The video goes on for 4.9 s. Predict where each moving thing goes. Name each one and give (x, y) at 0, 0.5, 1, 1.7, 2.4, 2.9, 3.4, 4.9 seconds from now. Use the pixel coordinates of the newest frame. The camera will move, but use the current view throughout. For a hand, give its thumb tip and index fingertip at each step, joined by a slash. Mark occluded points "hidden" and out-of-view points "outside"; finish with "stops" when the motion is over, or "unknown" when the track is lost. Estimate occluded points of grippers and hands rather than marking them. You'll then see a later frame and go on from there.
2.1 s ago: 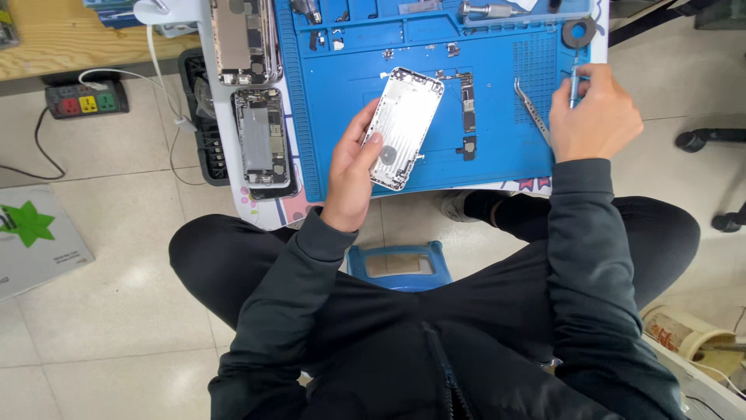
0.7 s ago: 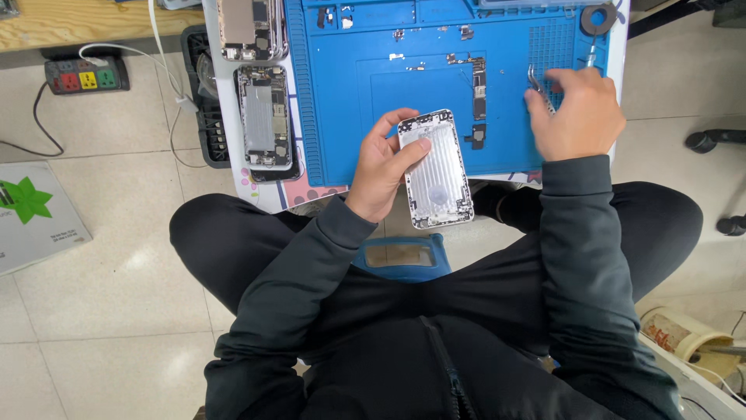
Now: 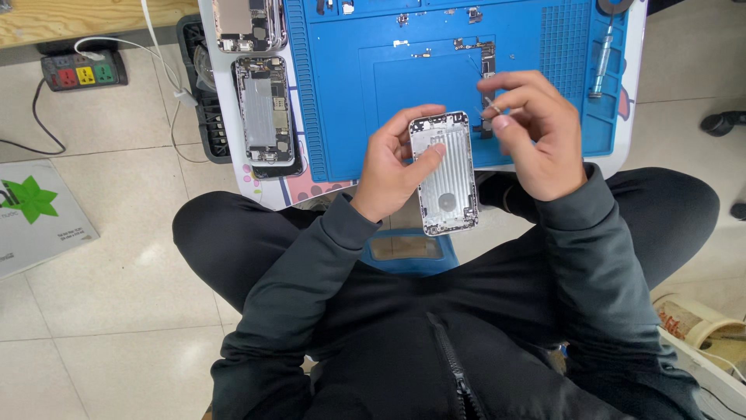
silver phone back housing: (444, 174) (444, 177) (443, 178) (433, 189) (435, 181) (432, 174) (415, 155) (404, 93)
curved metal tweezers: (506, 119) (493, 140) (492, 142) (492, 153) (506, 133) (490, 136) (532, 117) (550, 102)
left hand: (442, 146)/(442, 109) (452, 148)/(451, 117) (447, 153)/(450, 122) (446, 166)/(455, 136) (447, 153)/(449, 127) (436, 146)/(435, 115) (423, 129)/(395, 91) (433, 91)/(422, 61)
right hand: (496, 114)/(486, 113) (471, 132)/(467, 138) (472, 132)/(462, 138) (474, 147)/(461, 150) (486, 130)/(498, 111) (465, 127)/(458, 124) (507, 109)/(511, 105) (528, 92)/(534, 83)

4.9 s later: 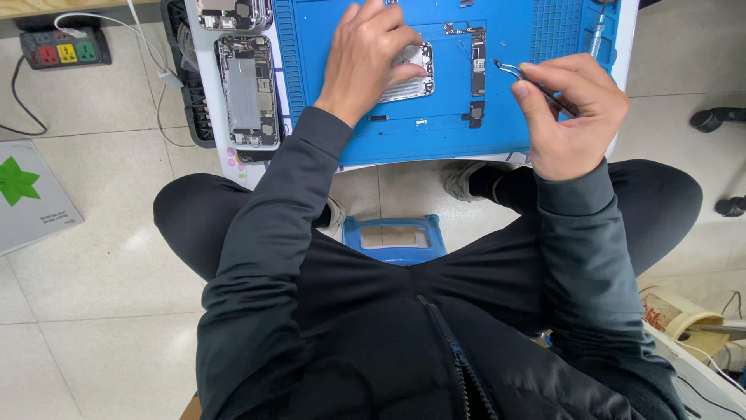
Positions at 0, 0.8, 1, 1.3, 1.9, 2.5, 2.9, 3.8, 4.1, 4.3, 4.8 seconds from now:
curved metal tweezers: (540, 90) (500, 114) (514, 114) (498, 121) (489, 128) (485, 127) (484, 129) (487, 127) (498, 125) (497, 116) (487, 88)
tiny black phone component: (497, 62) (458, 96) (448, 99) (453, 106) (452, 112) (451, 111) (452, 113) (448, 112) (439, 105) (431, 107) (426, 93)
left hand: (424, 76)/(413, 44) (451, 100)/(458, 84) (443, 102)/(455, 84) (449, 114)/(463, 91) (452, 127)/(455, 103) (451, 126)/(452, 104) (450, 129)/(453, 108) (450, 127)/(452, 106) (442, 117)/(442, 97) (435, 117)/(432, 95) (425, 99)/(428, 73)
right hand: (518, 78)/(524, 69) (471, 105)/(475, 95) (490, 108)/(495, 97) (470, 115)/(478, 108) (466, 125)/(469, 108) (467, 132)/(468, 109) (466, 133)/(468, 111) (463, 129)/(463, 110) (467, 123)/(472, 101) (490, 115)/(479, 96) (447, 83)/(442, 74)

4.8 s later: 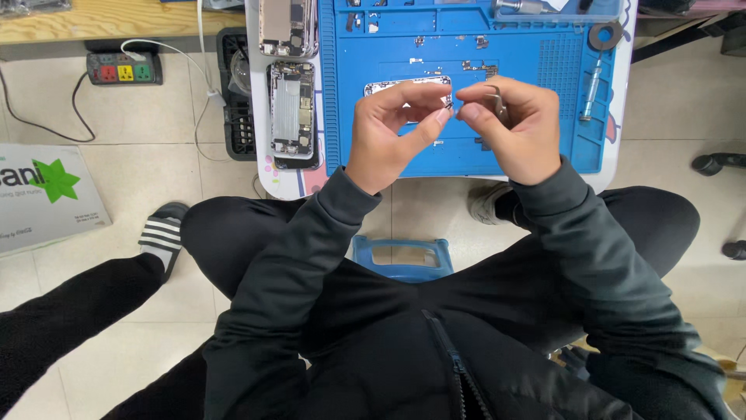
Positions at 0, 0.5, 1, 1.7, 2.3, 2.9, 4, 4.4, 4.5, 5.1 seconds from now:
curved metal tweezers: (500, 107) (505, 45) (500, 52) (502, 56) (498, 65) (499, 64) (511, 56) (508, 54) (509, 55) (507, 63)
tiny black phone component: (450, 106) (464, 46) (460, 45) (456, 46) (457, 51) (458, 51) (465, 45) (467, 50) (467, 52) (467, 57)
left hand: (449, 111)/(452, 89) (459, 44)/(464, 22) (458, 44)/(460, 41) (450, 46)/(459, 48) (451, 53)/(457, 56) (452, 57)/(457, 56) (460, 47)/(466, 44) (462, 53)/(468, 53) (463, 55)/(468, 56) (462, 57)/(468, 61)
right hand: (466, 102)/(462, 95) (469, 42)/(467, 42) (463, 43)/(463, 43) (476, 43)/(466, 37) (468, 56)/(461, 44) (467, 56)/(459, 48) (490, 48)/(484, 37) (481, 52)/(480, 39) (479, 55)/(478, 40) (477, 60)/(472, 50)

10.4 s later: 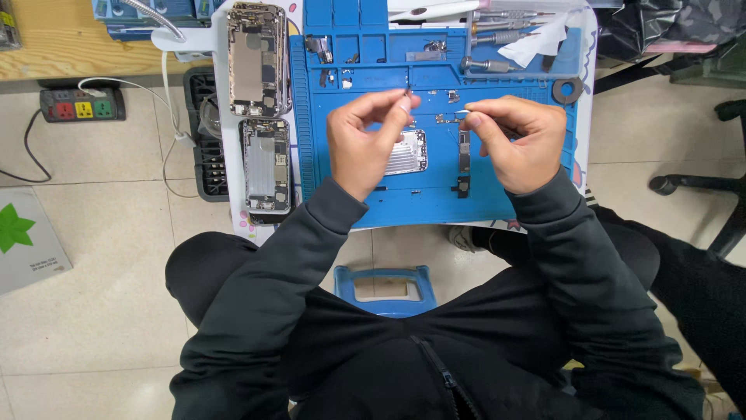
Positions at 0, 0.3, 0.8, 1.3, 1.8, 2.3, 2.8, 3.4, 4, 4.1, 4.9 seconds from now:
curved metal tweezers: (499, 124) (468, 106) (410, 77) (404, 72) (402, 69) (453, 86) (561, 121) (539, 134) (529, 127) (526, 129) (467, 157)
tiny black phone component: (408, 92) (333, 41) (297, 47) (296, 60) (319, 59) (339, 63) (375, 76) hidden hidden hidden hidden
left hand: (408, 104)/(408, 91) (334, 61)/(336, 47) (294, 66)/(302, 51) (291, 79)/(297, 60) (316, 79)/(322, 64) (329, 72)/(338, 72) (367, 77)/(366, 76) (366, 76)/(366, 81) (388, 84)/(387, 88) (405, 109)/(399, 108) (420, 168)/(415, 146)
right hand: (471, 112)/(466, 108) (445, 99)/(442, 98) (387, 69)/(389, 68) (386, 65)/(389, 66) (386, 61)/(402, 72) (427, 78)/(432, 74) (538, 101)/(537, 93) (513, 117)/(514, 112) (508, 116)/(514, 104) (506, 119)/(511, 111) (448, 149)/(446, 142)

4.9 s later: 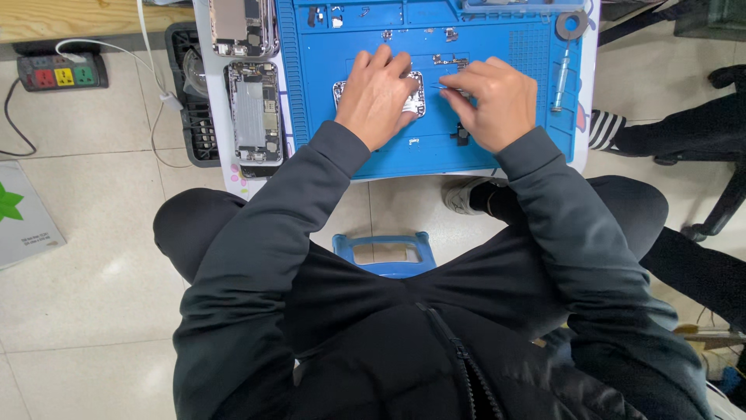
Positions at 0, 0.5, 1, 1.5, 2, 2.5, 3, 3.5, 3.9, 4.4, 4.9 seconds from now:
curved metal tweezers: (465, 96) (453, 88) (451, 89) (450, 90) (449, 89) (447, 87) (445, 80) (452, 75) (449, 83) (462, 75) (475, 85)
left hand: (416, 113)/(410, 88) (414, 111)/(409, 91) (413, 106)/(408, 91) (413, 111)/(410, 91) (413, 111)/(408, 92) (414, 109)/(408, 91) (416, 112)/(405, 95) (415, 112)/(402, 95) (414, 113)/(405, 92) (424, 87)/(424, 69) (441, 81)/(435, 67)
right hand: (445, 87)/(443, 80) (436, 81)/(435, 78) (435, 83)/(433, 77) (431, 83)/(432, 74) (431, 83)/(433, 73) (429, 80)/(429, 77) (429, 76)/(427, 71) (435, 74)/(436, 65) (434, 77)/(431, 72) (445, 68)/(438, 66) (448, 79)/(442, 72)

